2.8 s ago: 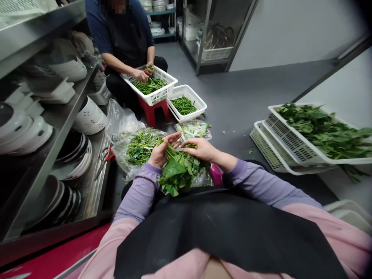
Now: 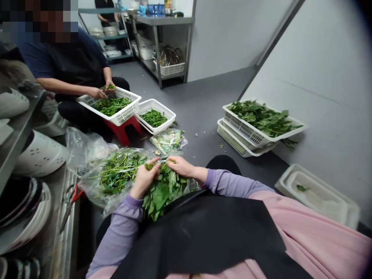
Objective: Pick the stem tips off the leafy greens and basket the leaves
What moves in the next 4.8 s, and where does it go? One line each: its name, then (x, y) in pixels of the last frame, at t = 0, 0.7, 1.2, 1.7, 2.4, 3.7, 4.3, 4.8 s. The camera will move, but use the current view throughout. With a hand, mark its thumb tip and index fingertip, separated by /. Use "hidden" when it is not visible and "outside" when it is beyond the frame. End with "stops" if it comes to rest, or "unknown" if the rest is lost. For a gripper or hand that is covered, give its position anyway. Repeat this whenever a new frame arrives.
bunch of leafy greens: (160, 190) (164, 178) (138, 176) (120, 173) (157, 193) (157, 196) (151, 191) (153, 192)
handful of leafy sprigs: hidden (228, 129) (290, 120) hidden hidden hidden hidden hidden
left hand: (159, 164)/(160, 161) (168, 155)/(161, 161) unknown
right hand: (168, 162)/(167, 166) (243, 118)/(239, 118) (283, 122)/(282, 122) (246, 141)/(245, 140) (157, 171)/(157, 172) (162, 177)/(163, 182) (165, 174)/(167, 179) (166, 178)/(171, 179)

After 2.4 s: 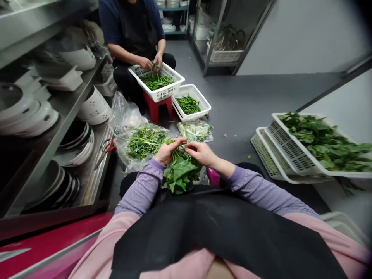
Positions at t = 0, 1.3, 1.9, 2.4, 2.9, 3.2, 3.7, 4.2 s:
bunch of leafy greens: (180, 169) (179, 171) (177, 165) (177, 166) (152, 152) (174, 170) (183, 160) (176, 166)
handful of leafy sprigs: hidden hidden (200, 174) (199, 170) (198, 166) (200, 167) (203, 170) (206, 172)
left hand: (181, 141)/(186, 141) (183, 143)/(182, 148) (178, 140)/(178, 143) (178, 140)/(177, 144) (147, 132)/(146, 129) (170, 140)/(174, 137) (174, 137)/(178, 133) (182, 145)/(184, 140)
right hand: (186, 150)/(184, 151) (189, 157)/(188, 162) (194, 155)/(193, 160) (191, 160)/(195, 162) (194, 150)/(195, 153) (180, 148)/(176, 146) (196, 135)/(196, 136) (193, 144)/(195, 144)

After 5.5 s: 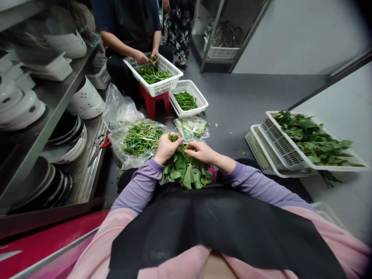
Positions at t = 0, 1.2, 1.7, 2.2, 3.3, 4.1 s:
bunch of leafy greens: (181, 164) (180, 159) (178, 159) (175, 149) (202, 154) (185, 165)
left hand: (184, 139)/(181, 142) (178, 133)/(176, 134) (181, 136)/(179, 136) (173, 137)/(173, 133) (202, 133)/(199, 132) (187, 143)/(191, 137)
right hand: (186, 152)/(188, 153) (195, 151)/(198, 155) (195, 154)/(199, 158) unknown

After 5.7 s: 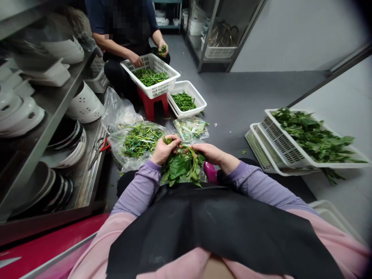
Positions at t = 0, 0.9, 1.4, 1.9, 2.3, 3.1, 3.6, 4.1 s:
bunch of leafy greens: (180, 164) (178, 163) (178, 163) (182, 157) (155, 153) (177, 166) (181, 164) (182, 162)
left hand: (180, 140)/(180, 142) (180, 140)/(178, 142) (179, 140)/(177, 143) (179, 145)/(179, 145) (150, 130)/(148, 126) (181, 141)/(188, 135) stops

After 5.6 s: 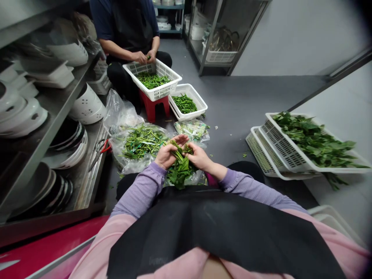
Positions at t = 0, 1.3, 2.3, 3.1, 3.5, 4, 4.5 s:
bunch of leafy greens: (180, 167) (180, 163) (180, 165) (179, 165) (181, 166) (179, 165) (174, 160)
handful of leafy sprigs: hidden (199, 172) (198, 172) (194, 168) (195, 168) (198, 159) (200, 149)
left hand: (177, 150)/(184, 135) (184, 145)/(186, 144) (182, 145)/(180, 145) (178, 146)/(177, 147) (178, 148)/(178, 148) (178, 147)/(178, 147) (175, 143)/(174, 144)
right hand: (183, 154)/(184, 151) (189, 160)/(183, 153) (188, 148)/(186, 147) (184, 158)/(186, 157) (187, 158)/(187, 161) (188, 157)/(186, 157) (200, 140)/(198, 143)

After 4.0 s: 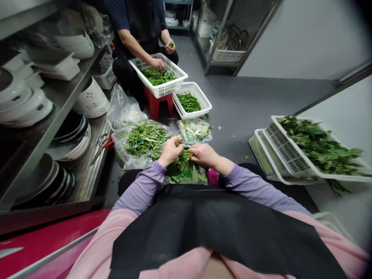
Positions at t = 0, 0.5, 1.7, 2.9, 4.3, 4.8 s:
bunch of leafy greens: (183, 164) (178, 157) (181, 157) (156, 149) (180, 157) (183, 161)
handful of leafy sprigs: (201, 158) (204, 148) (208, 157) (203, 150) (200, 171) (193, 161)
left hand: (182, 145)/(182, 145) (180, 141)/(178, 142) (181, 137)/(180, 139) (157, 128)/(153, 129) (185, 138)/(183, 141) (187, 142)/(185, 145)
right hand: (191, 156)/(190, 156) (205, 139)/(202, 142) (201, 145)/(198, 148) (200, 136)/(198, 141) (191, 155)/(189, 158) (191, 157)/(193, 157)

